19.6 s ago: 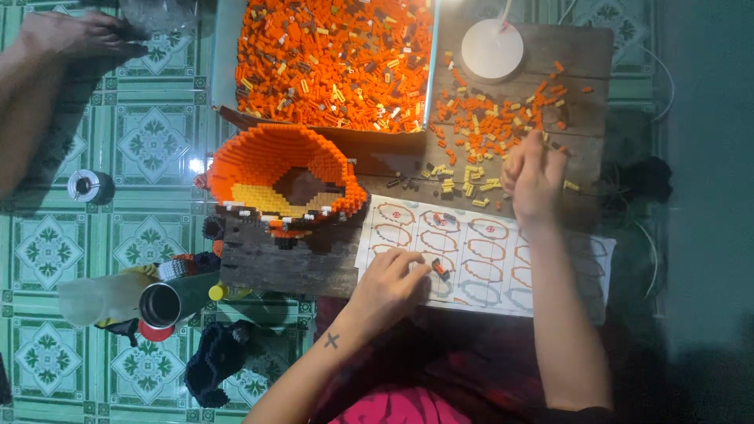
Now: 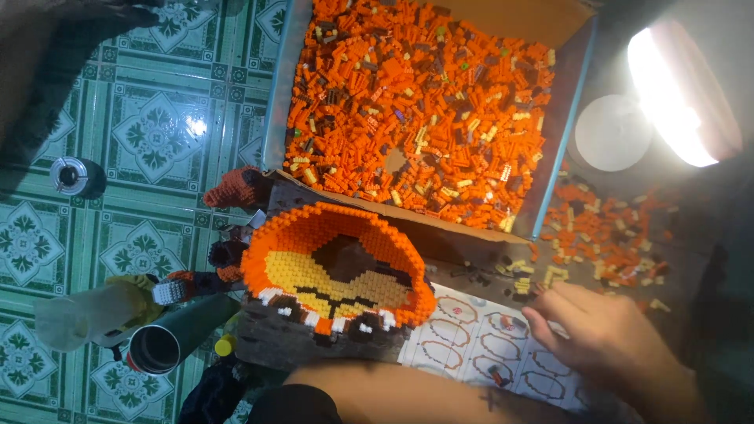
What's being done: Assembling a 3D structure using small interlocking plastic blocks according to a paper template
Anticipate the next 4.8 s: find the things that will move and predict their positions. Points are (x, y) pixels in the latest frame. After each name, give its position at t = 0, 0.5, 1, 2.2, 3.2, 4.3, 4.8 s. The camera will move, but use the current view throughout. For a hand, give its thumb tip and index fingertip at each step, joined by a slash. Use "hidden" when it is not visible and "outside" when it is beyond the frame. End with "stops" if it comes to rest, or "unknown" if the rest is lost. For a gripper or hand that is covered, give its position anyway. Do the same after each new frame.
right hand: (531, 316)/(548, 319) (550, 320)/(550, 301) (556, 326)/(552, 301) (522, 376)/(519, 363) (522, 374)/(513, 361) stops

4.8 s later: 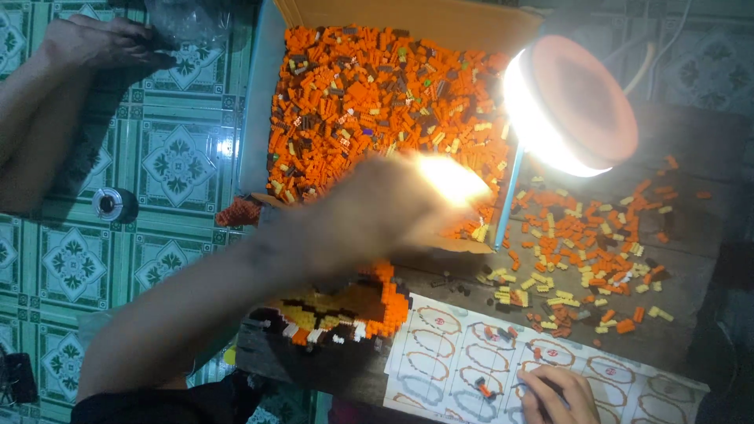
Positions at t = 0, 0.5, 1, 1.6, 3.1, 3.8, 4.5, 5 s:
left hand: (470, 205)/(475, 200) (304, 105)/(299, 109) (293, 127)/(302, 81) (287, 97)/(294, 114) (401, 132)/(375, 105) (338, 79)/(335, 57) (264, 86)/(282, 83) (338, 81)/(331, 83)

